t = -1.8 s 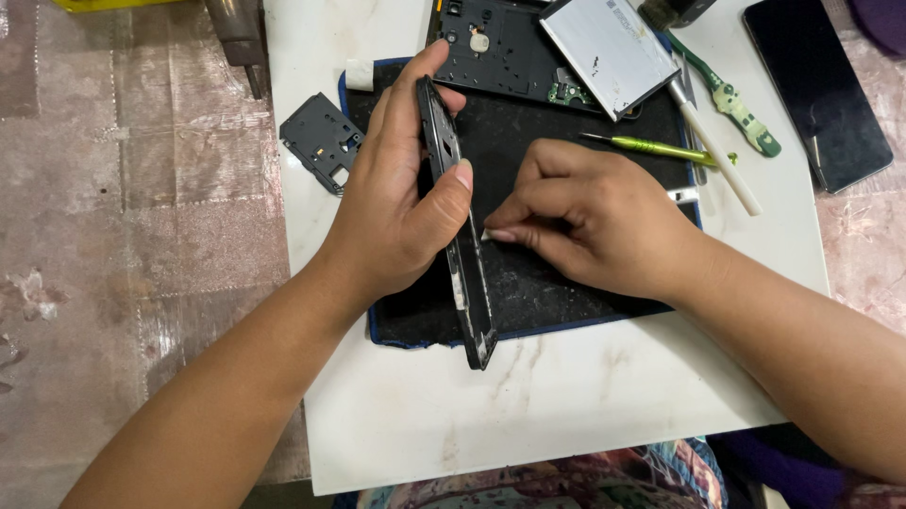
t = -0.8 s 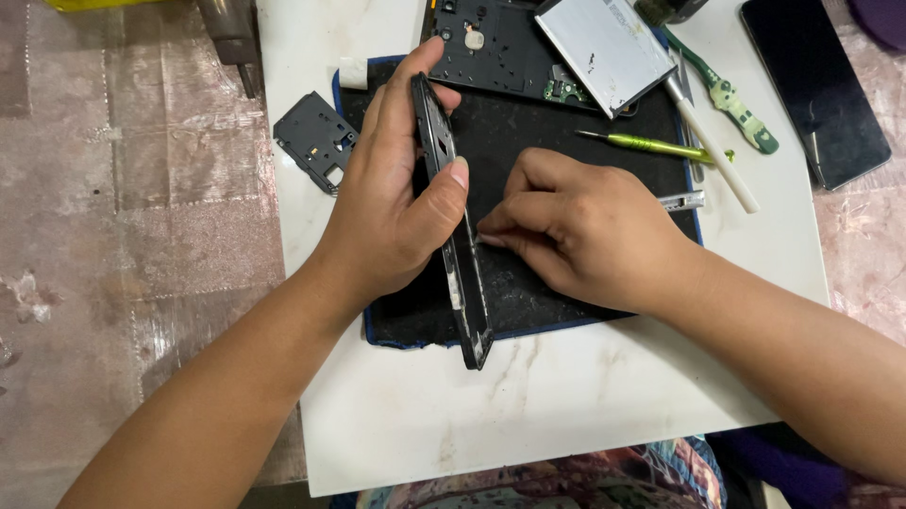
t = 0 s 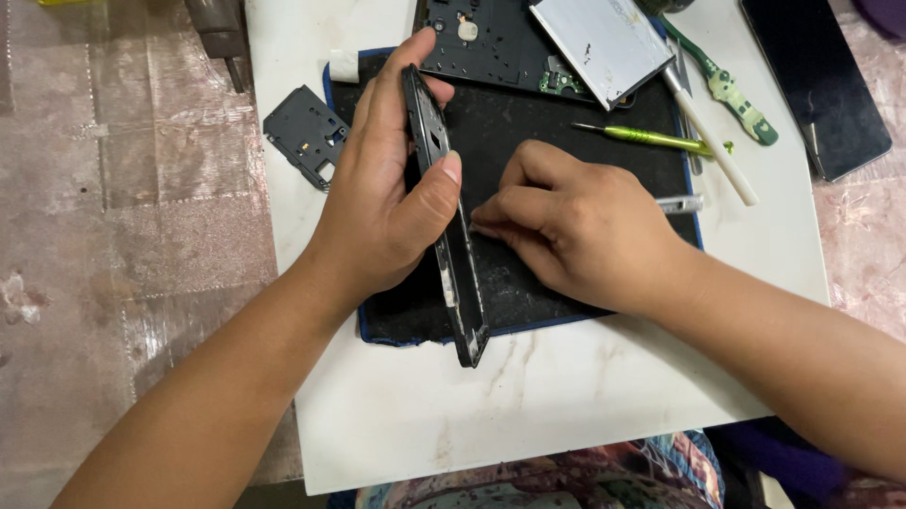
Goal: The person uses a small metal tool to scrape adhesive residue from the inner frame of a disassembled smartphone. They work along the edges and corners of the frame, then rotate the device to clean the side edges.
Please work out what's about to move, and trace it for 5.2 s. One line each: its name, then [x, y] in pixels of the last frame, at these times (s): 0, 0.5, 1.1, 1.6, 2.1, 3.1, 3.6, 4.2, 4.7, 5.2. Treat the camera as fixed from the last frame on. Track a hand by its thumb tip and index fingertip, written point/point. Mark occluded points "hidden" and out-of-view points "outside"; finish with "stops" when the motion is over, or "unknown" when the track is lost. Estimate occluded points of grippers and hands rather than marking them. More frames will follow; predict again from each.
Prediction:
right hand: [500, 240]/[486, 225] [497, 234]/[488, 222] [495, 242]/[487, 230] [497, 240]/[488, 225] [494, 234]/[488, 218] [495, 243]/[492, 229] [504, 255]/[495, 243] [497, 244]/[491, 230] stops

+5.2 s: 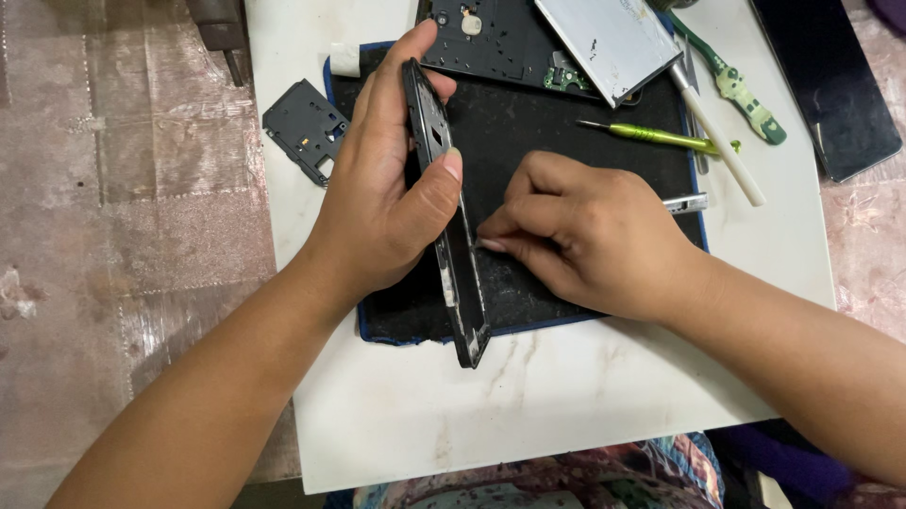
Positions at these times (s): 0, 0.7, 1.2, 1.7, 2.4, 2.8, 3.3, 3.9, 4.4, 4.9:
silver metal scraping tool: [681, 205] [686, 212] [685, 210] [683, 204] [678, 208] [680, 210] [679, 207] [681, 212] [676, 203] [746, 190]
right hand: [497, 247]/[491, 232] [499, 245]/[490, 230] [500, 247]/[493, 231] [500, 251]/[494, 239] [499, 255]/[491, 239] [499, 253]/[490, 241] [499, 255]/[490, 240] [499, 255]/[490, 240] [501, 259]/[495, 247] [539, 183]/[532, 158]

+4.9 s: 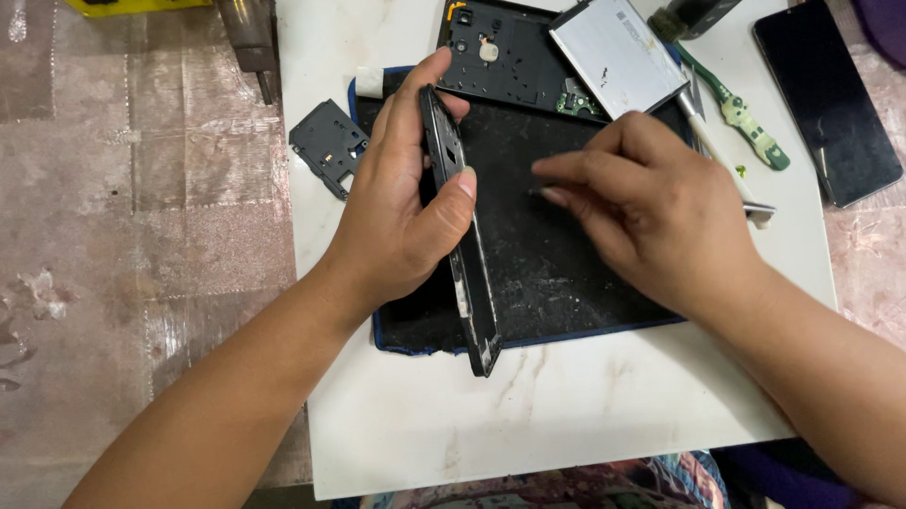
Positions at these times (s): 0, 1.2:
silver metal scraping tool: [755, 212] [714, 237]
right hand: [554, 200]/[547, 177] [541, 262]/[524, 244]

